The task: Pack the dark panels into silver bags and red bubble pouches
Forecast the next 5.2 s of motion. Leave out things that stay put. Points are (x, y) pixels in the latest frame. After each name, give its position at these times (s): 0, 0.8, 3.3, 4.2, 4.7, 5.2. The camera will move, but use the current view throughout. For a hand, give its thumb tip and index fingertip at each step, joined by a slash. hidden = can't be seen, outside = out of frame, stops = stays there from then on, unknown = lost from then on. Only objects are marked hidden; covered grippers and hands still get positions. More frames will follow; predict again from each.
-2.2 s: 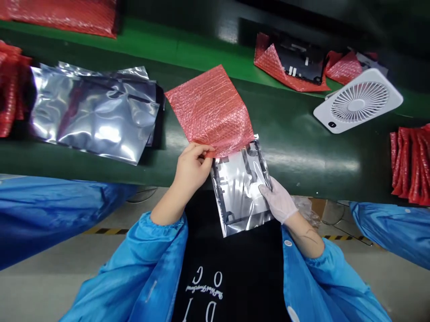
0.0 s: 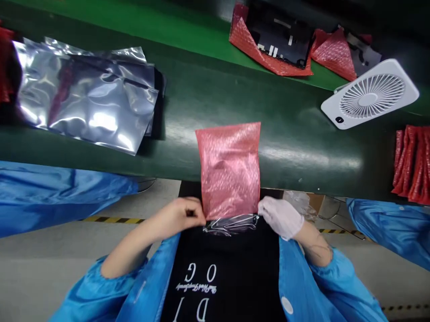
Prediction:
red bubble pouch: (230, 172) (240, 149) outside stops
dark panel: (281, 38) (281, 38) (189, 150) (245, 143) (269, 140) (266, 135)
red bubble pouch: (255, 49) (255, 49) (255, 49) (255, 49) (200, 35) outside
silver anti-static bag: (102, 105) (102, 105) (42, 100) (167, 138) (266, 150) (256, 146)
left hand: (207, 218)/(201, 222) (221, 202)/(220, 205) (79, 112)/(94, 100) (207, 176)/(236, 150) outside/(166, 2) (151, 26)/(148, 14)
right hand: (260, 208)/(261, 215) (257, 179)/(269, 187) (243, 153)/(240, 145) unknown

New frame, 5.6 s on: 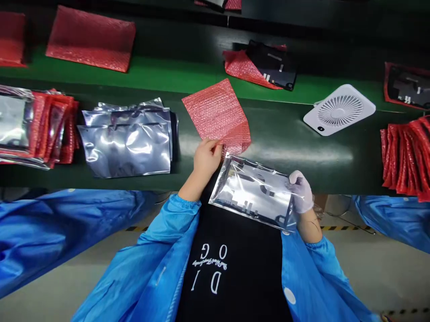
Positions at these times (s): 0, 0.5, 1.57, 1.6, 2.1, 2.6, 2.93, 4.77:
dark panel: (255, 191) (253, 169) (229, 189) (229, 189) (241, 192) hidden hidden hidden
red bubble pouch: (217, 116) (224, 115) (213, 133) (214, 134) (224, 157) (216, 158) (187, 121) (99, 40)
silver anti-static bag: (254, 191) (253, 169) (229, 193) (229, 193) (241, 194) (233, 195) hidden hidden
silver anti-static bag: (126, 149) (126, 149) (126, 149) (126, 149) (126, 149) (126, 149) (126, 149) (130, 129)
left hand: (219, 145)/(222, 144) (213, 156)/(211, 159) (210, 168)/(203, 169) (209, 169)/(202, 170) (217, 199)/(213, 202) (207, 178)/(206, 185) (192, 140)/(192, 134) (173, 147)/(177, 148)
right hand: (283, 185)/(294, 184) (286, 174)/(291, 179) (250, 160)/(248, 162) (251, 161)/(248, 164) (260, 185)/(265, 189) (254, 172)/(264, 182) (251, 166)/(258, 158) unknown

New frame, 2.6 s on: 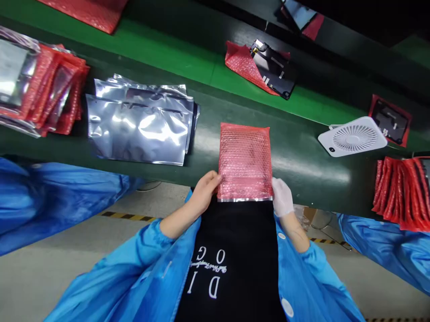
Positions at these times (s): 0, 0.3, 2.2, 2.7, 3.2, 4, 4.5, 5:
red bubble pouch: (245, 163) (230, 122) (151, 16) (151, 16) (151, 16) (151, 16) (151, 16) hidden
dark panel: (274, 69) (274, 69) hidden hidden (288, 159) (270, 172) (261, 159) (252, 146)
red bubble pouch: (243, 64) (243, 64) hidden hidden (271, 173) (257, 191) (243, 177) (229, 163)
silver anti-static bag: (138, 131) (138, 131) (160, 116) (152, 115) (180, 115) (241, 117) (272, 157) (256, 145)
left hand: (225, 178)/(219, 185) (218, 138)/(215, 132) (191, 140)/(194, 142) (176, 130)/(171, 133) (213, 131)/(218, 125) (252, 153)/(261, 141) (278, 189)/(299, 180) (268, 200)/(274, 199)
right hand: (268, 180)/(274, 190) (269, 175)/(271, 166) unknown

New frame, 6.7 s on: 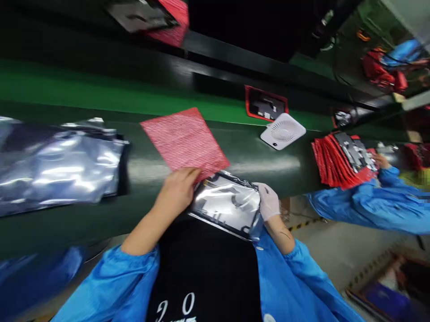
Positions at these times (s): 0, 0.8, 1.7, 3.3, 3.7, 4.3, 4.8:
dark panel: (227, 205) (215, 195) (201, 211) (223, 188) hidden hidden hidden
red bubble pouch: (185, 143) (190, 142) (201, 157) (217, 157) (208, 158) (119, 72) (119, 72)
silver anti-static bag: (227, 205) (216, 199) (200, 215) (224, 190) hidden hidden hidden
dark panel: (266, 105) (266, 105) (266, 105) (266, 105) (266, 105) (266, 105) (239, 122)
silver anti-static bag: (60, 168) (60, 168) (60, 168) (60, 168) (60, 168) (60, 168) (44, 158)
left hand: (192, 181)/(200, 171) (170, 184)/(167, 183) (176, 193)/(171, 198) (180, 180)/(191, 189) (202, 176)/(206, 176) (189, 132)/(191, 141) (109, 176)/(117, 171)
right hand: (259, 184)/(250, 186) (231, 182)/(236, 192) (218, 185)/(226, 189) (242, 166)/(243, 165) (229, 176)/(234, 177) (236, 144)/(234, 143) unknown

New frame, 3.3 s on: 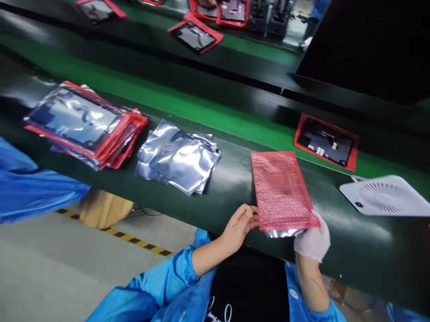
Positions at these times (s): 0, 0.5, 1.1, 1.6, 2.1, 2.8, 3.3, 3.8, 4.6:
red bubble pouch: (282, 191) (265, 190) (225, 114) stops
dark panel: (327, 142) (327, 142) (327, 142) (313, 163) (298, 187) (225, 212) hidden hidden hidden
red bubble pouch: (302, 139) (302, 139) (302, 139) (302, 139) (302, 139) (302, 139) (302, 139) (288, 133) (274, 157)
silver anti-static bag: (179, 159) (179, 159) (179, 159) (181, 154) (179, 154) (178, 158) (241, 218) hidden hidden
left hand: (250, 207)/(252, 215) (267, 210)/(267, 207) (272, 166)/(267, 170) (204, 178)/(208, 175) (191, 170)/(191, 169) (197, 174)/(203, 156) (273, 254)/(301, 244) (301, 158)/(302, 158) (250, 187)/(252, 185)
right hand: (309, 215)/(308, 211) (288, 216)/(292, 219) (307, 185)/(303, 182) unknown

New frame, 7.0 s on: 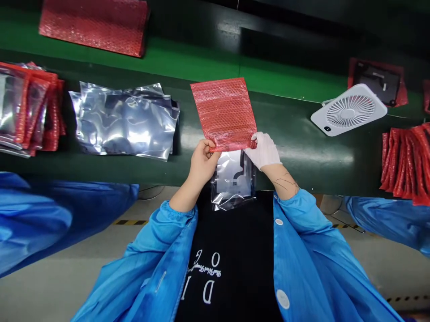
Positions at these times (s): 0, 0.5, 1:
red bubble pouch: (224, 115) (229, 128) (231, 172)
left hand: (221, 153)/(213, 150) (213, 159)/(207, 160) (214, 208)/(207, 214)
right hand: (249, 150)/(251, 141) (252, 157)/(260, 160) (257, 205)/(260, 211)

